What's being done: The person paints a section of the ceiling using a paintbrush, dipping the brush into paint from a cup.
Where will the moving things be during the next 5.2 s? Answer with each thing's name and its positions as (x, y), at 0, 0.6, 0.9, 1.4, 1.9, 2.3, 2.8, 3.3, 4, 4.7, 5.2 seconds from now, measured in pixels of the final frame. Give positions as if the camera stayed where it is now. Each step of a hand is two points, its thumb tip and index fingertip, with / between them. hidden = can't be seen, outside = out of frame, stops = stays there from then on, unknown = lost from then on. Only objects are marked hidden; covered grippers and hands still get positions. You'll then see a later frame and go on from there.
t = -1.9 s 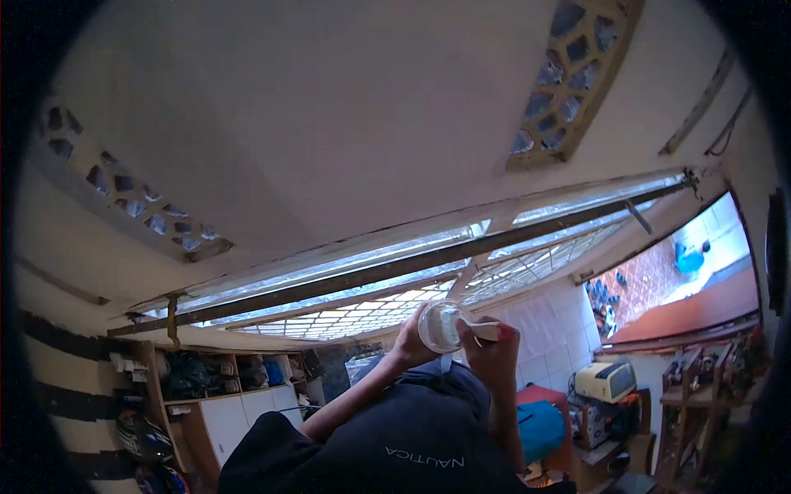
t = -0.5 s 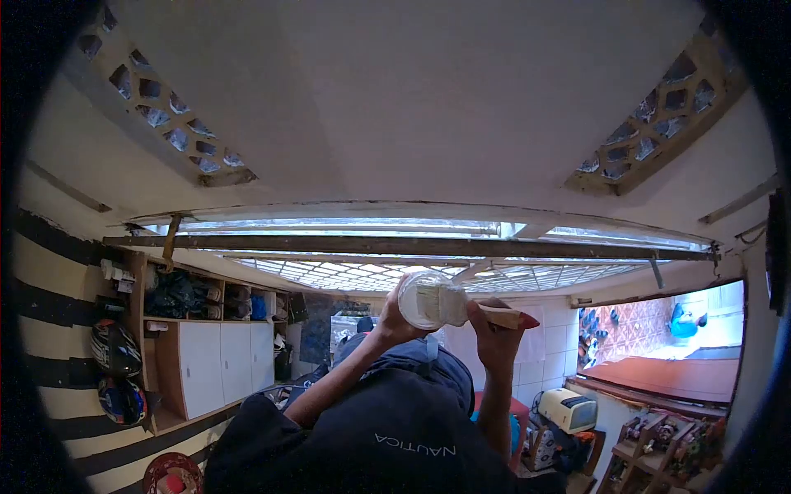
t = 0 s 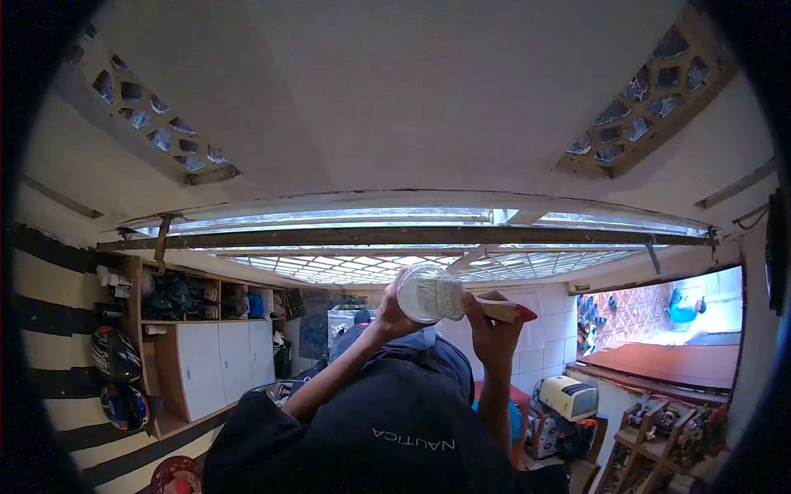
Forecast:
clear plastic paint cup: (424, 294) (415, 288) (401, 277) (390, 272) (390, 268) (383, 266) (381, 252) (380, 242) (386, 237) stops
paintbrush with red-tipped wooden handle: (472, 304) (455, 300) (443, 294) (420, 289) (423, 298) (413, 292) (401, 257) (382, 209) (408, 201) (393, 235) (360, 138)
left hand: (441, 316)/(430, 273) (434, 309)/(420, 269) (423, 297)/(406, 257) (407, 295)/(395, 264) (407, 294)/(403, 261) (400, 284)/(392, 250) (402, 273)/(389, 234) (403, 262)/(385, 225) (410, 258)/(392, 222) (415, 253)/(399, 220) (415, 251)/(394, 216)
right hand: (465, 298)/(469, 303) (447, 300)/(455, 301) (436, 293)/(445, 288) (411, 297)/(419, 285) (409, 321)/(417, 285) (399, 312)/(408, 282) (382, 288)/(390, 241) (378, 223)/(373, 191) (395, 220)/(392, 178) (395, 249)/(389, 217) (355, 182)/(344, 157)

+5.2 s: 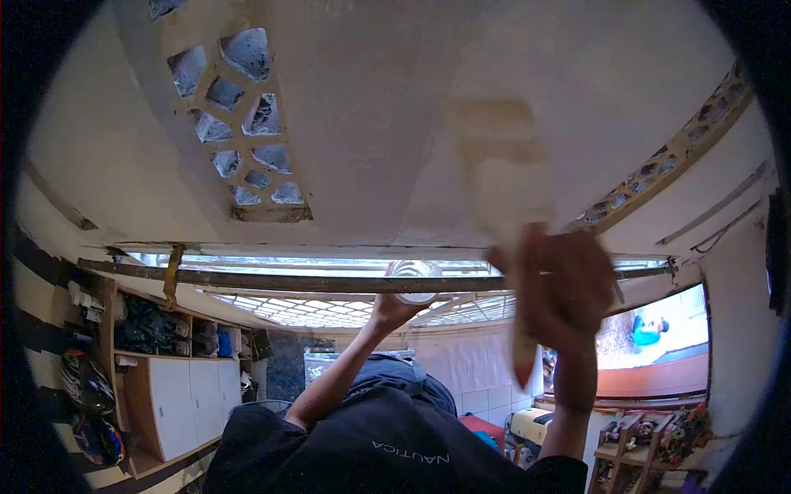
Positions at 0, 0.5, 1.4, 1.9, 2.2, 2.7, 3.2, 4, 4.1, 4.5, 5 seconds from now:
paintbrush with red-tipped wooden handle: (517, 228) (440, 304) (497, 255) (473, 258) (469, 293) (441, 280) (504, 278) (465, 257) (485, 243) (546, 162) (475, 261)
right hand: (496, 253)/(519, 242) (450, 322)/(438, 305) (488, 269)/(497, 250) (458, 268)/(465, 243) (470, 310)/(471, 283) (436, 291)/(440, 276) (484, 293)/(496, 261) (461, 271)/(465, 247) (481, 258)/(485, 232) (542, 195)/(555, 183) (489, 281)/(472, 258)

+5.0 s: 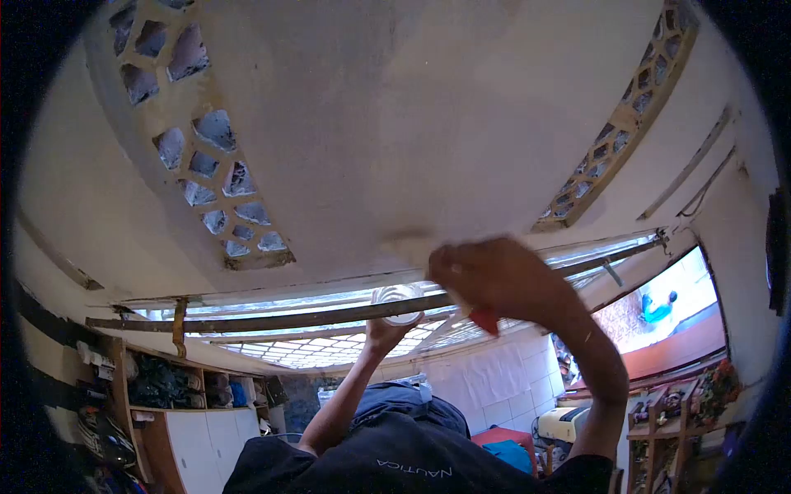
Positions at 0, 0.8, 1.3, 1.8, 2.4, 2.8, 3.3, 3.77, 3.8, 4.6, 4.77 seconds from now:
paintbrush with red-tipped wooden handle: (440, 274) (435, 285) (442, 133) (484, 152) (440, 297) (522, 135) (450, 253) hidden hidden (524, 86) hidden
right hand: (458, 290)/(435, 271) (442, 300)/(427, 279) (447, 173)/(442, 151) (465, 176)/(467, 142) (445, 311)/(434, 299) (514, 160)/(502, 132) (458, 274)/(442, 248) unknown

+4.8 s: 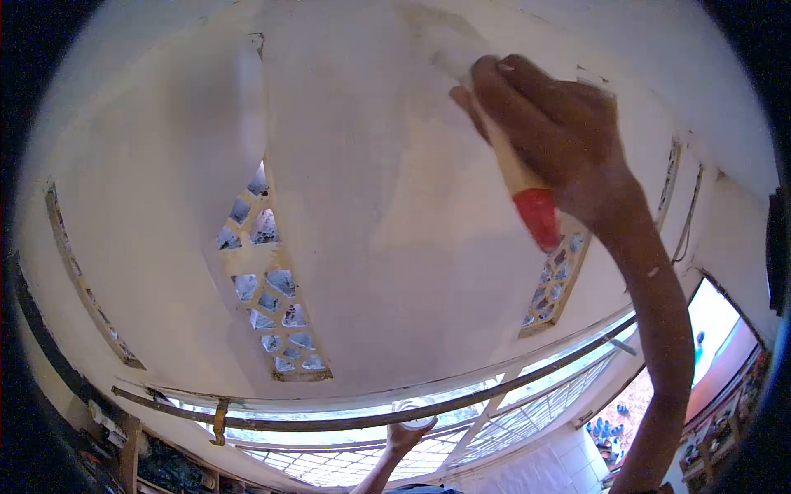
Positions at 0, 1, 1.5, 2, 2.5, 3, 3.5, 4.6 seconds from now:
paintbrush with red-tipped wooden handle: (492, 117) (453, 221) (443, 258) (425, 339) (459, 41) (415, 366) (415, 146) (442, 392)
left hand: (436, 422)/(415, 403) (436, 422)/(418, 403) (437, 421)/(415, 403) (435, 420)/(417, 406) (435, 419)/(417, 405) (436, 420)/(418, 406) (435, 421)/(417, 405) (431, 435)/(416, 426)
right hand: (478, 128)/(471, 86) (458, 248)/(455, 226) (445, 270)/(444, 253) (438, 349)/(421, 340) (436, 84)/(424, 51) (431, 374)/(411, 362) (430, 168)/(401, 140) (452, 391)/(443, 390)

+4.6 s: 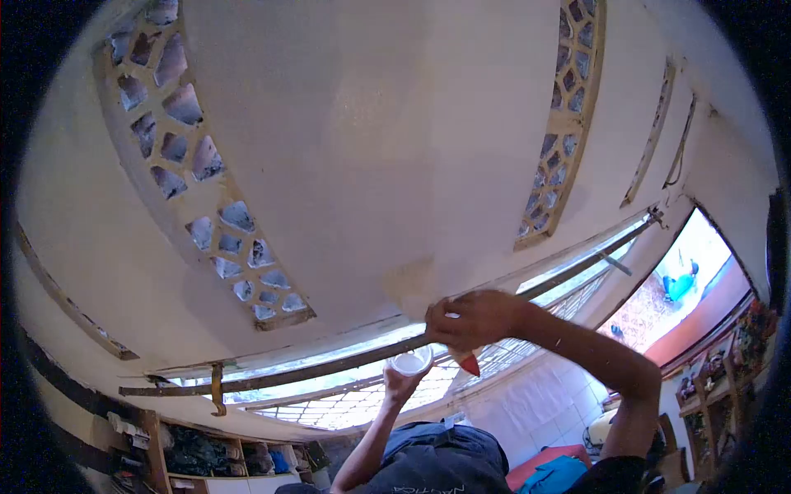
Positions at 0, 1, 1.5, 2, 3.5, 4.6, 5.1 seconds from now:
clear plastic paint cup: (410, 359) (444, 397) (449, 398) (445, 388) hidden (441, 375) (448, 374)
paintbrush with red-tipped wooden handle: (436, 319) (483, 402) (467, 395) (465, 384) (482, 372) (484, 367) (489, 372)
left hand: (431, 365)/(415, 356) (456, 406)/(444, 379) (459, 405)/(446, 378) (457, 397)/(445, 373) unknown
right hand: (447, 316)/(437, 316) (482, 400)/(485, 404) (453, 391)/(458, 396) (456, 380)/(463, 390) (489, 365)/(492, 374) (488, 360)/(493, 371) (494, 364)/(499, 375)

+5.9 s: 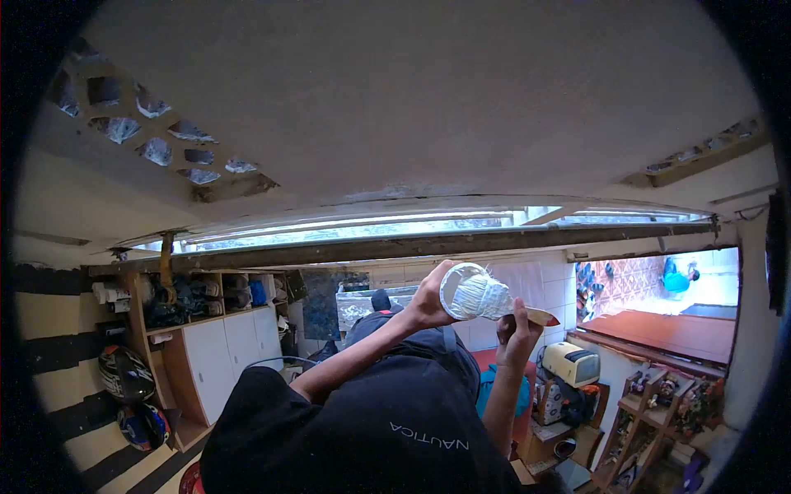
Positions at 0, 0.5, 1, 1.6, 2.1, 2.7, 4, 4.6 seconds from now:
clear plastic paint cup: (465, 291) (460, 290) (455, 286) (450, 282) (446, 281) (446, 282) (426, 239) (437, 254)
paintbrush with red-tipped wooden handle: (508, 305) (506, 303) (505, 302) (500, 297) (502, 296) (507, 300) hidden (518, 281)
left hand: (474, 311)/(473, 272) (471, 309)/(467, 266) (470, 307)/(464, 267) (466, 304)/(456, 263) (462, 300)/(452, 263) (463, 305)/(454, 262) (456, 266)/(439, 226) (461, 282)/(443, 251)

